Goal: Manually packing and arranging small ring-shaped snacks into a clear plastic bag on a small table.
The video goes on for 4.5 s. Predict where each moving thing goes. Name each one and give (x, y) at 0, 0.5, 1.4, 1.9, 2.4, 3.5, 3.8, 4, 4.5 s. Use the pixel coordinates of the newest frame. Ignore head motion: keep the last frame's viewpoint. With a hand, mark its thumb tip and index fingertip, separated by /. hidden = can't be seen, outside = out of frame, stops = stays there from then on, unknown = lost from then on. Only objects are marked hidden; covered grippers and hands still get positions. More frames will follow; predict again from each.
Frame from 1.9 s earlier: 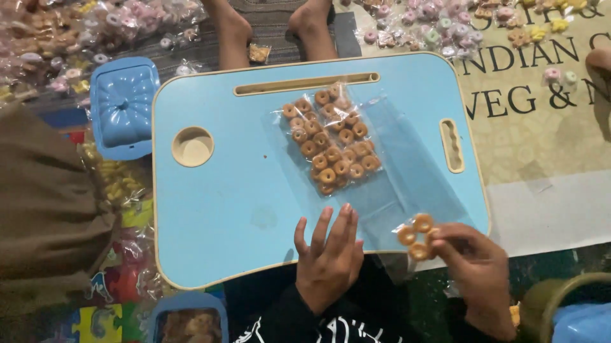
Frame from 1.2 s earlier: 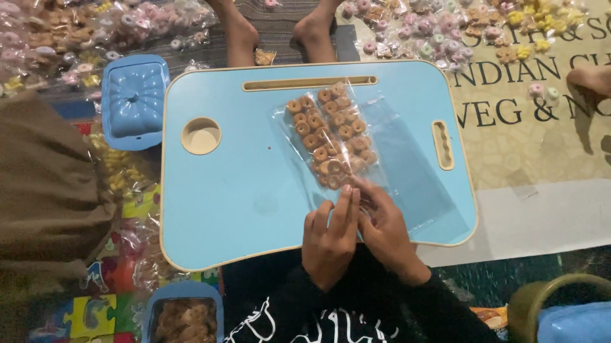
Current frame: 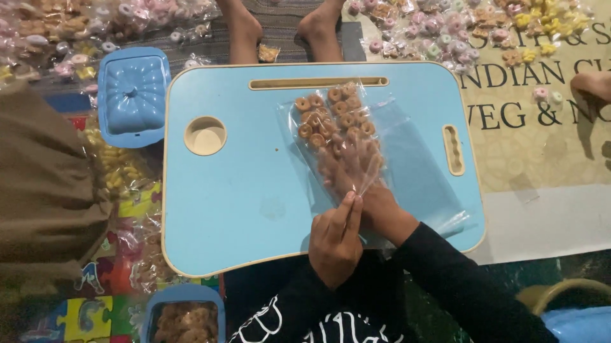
small clear packet of four brown ring snacks: (316, 131) (311, 126) (303, 126) (305, 125) (302, 123) hidden hidden hidden hidden
left hand: (351, 218)/(356, 196) (349, 217)/(354, 196) (356, 230)/(359, 210) (283, 129)/(272, 109) (271, 125)/(269, 102) (316, 114)/(317, 105) (314, 102)/(310, 108) (315, 106)/(313, 110) (304, 125)/(293, 121)
right hand: (322, 175)/(321, 149) (325, 170)/(316, 150) (314, 170)/(302, 144) (312, 172)/(301, 145) (306, 171)/(301, 146) (309, 173)/(303, 144) (307, 173)/(303, 144) (308, 174)/(306, 144) (310, 171)/(303, 139)

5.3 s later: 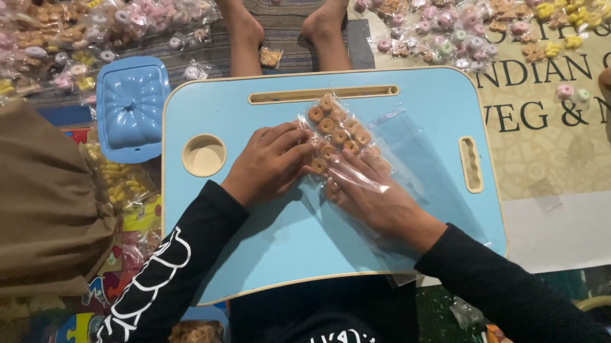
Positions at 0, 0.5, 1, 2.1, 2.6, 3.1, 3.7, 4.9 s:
small clear packet of four brown ring snacks: hidden hidden hidden hidden hidden hidden outside (344, 150)
left hand: (313, 167)/(318, 142) (307, 163)/(315, 140) (305, 167)/(312, 141) outside/(195, 338) unknown
right hand: (335, 201)/(326, 168) (339, 210)/(331, 175) (351, 236)/(344, 206) (463, 233)/(447, 232) (479, 235)/(464, 231) (475, 238)/(461, 230) (477, 236)/(463, 231) (360, 164)/(343, 148)

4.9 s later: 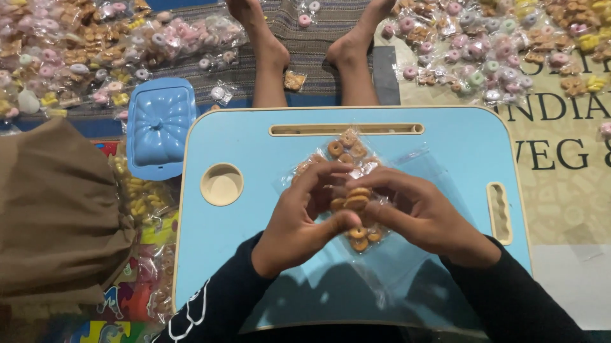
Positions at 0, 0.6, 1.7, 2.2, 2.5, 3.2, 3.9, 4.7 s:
small clear packet of four brown ring snacks: (351, 198) (346, 189) (361, 208) (363, 207) (360, 202) (356, 198) (350, 194) (343, 180)
left hand: (358, 225)/(353, 169) (352, 205)/(338, 169) (354, 230)/(353, 178) (343, 192)/(345, 189) (342, 186)/(343, 183) (360, 212)/(354, 176) (354, 201)/(347, 175) (343, 184)/(343, 158)
right hand: (369, 213)/(352, 192) (362, 205)/(349, 178) (374, 226)/(355, 203) (367, 220)/(353, 200) (361, 217)/(350, 195) (360, 212)/(352, 193) (353, 209)/(345, 187) (349, 203)/(356, 153)

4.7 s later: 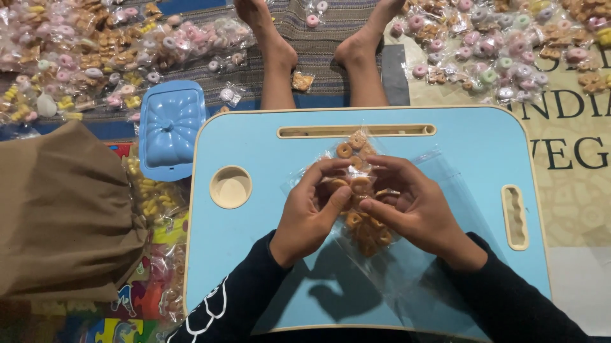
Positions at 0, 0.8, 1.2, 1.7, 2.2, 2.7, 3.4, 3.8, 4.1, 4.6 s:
left hand: (352, 189)/(353, 163) (360, 190)/(362, 171) (369, 198)/(364, 178) (364, 197)/(354, 175) (351, 181)/(342, 167) (362, 191)/(351, 172) (359, 190)/(344, 163) (362, 190)/(353, 168) (362, 188)/(350, 167) (358, 187)/(340, 158)
right hand: (360, 209)/(366, 157) (370, 195)/(364, 181) (365, 202)/(363, 186) (371, 196)/(370, 189) (376, 195)/(380, 167) (367, 198)/(368, 185) (362, 206)/(364, 180) (363, 201)/(364, 193) (365, 197)/(368, 193) (373, 192)/(371, 187)

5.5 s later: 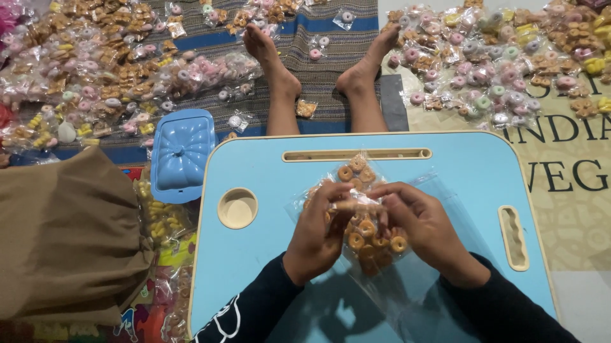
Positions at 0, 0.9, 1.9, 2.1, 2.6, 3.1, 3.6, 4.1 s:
left hand: (354, 212)/(354, 183) (361, 210)/(350, 186) (357, 203)/(359, 196) (356, 204)/(358, 197) (365, 212)/(363, 194) (368, 218)/(356, 187) (367, 216)/(362, 197) (360, 218)/(363, 207)
right hand: (390, 197)/(370, 194) (371, 213)/(367, 190) (372, 212)/(367, 205) (373, 210)/(364, 202) (383, 199)/(372, 196) (366, 218)/(368, 217) (369, 215)/(367, 215) (370, 218)/(363, 210)

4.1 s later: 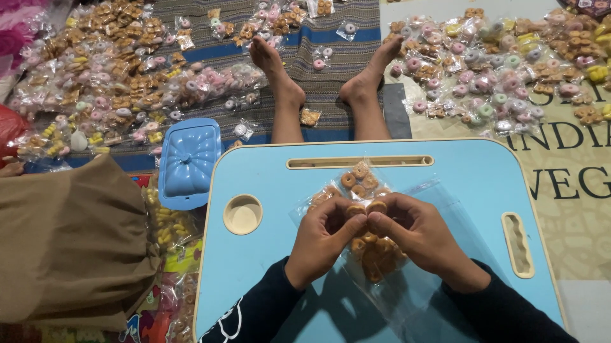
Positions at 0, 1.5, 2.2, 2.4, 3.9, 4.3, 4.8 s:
left hand: (363, 223)/(366, 213) (367, 245)/(373, 215) (358, 216)/(349, 201) (370, 227)/(354, 191) (361, 213)/(357, 197) (363, 222)/(360, 209) (361, 216)/(352, 185)
right hand: (373, 223)/(366, 216) (378, 217)/(368, 184) (373, 222)/(366, 202) (372, 214)/(367, 204) (367, 223)/(366, 206) (396, 206)/(379, 196) (372, 226)/(374, 189)

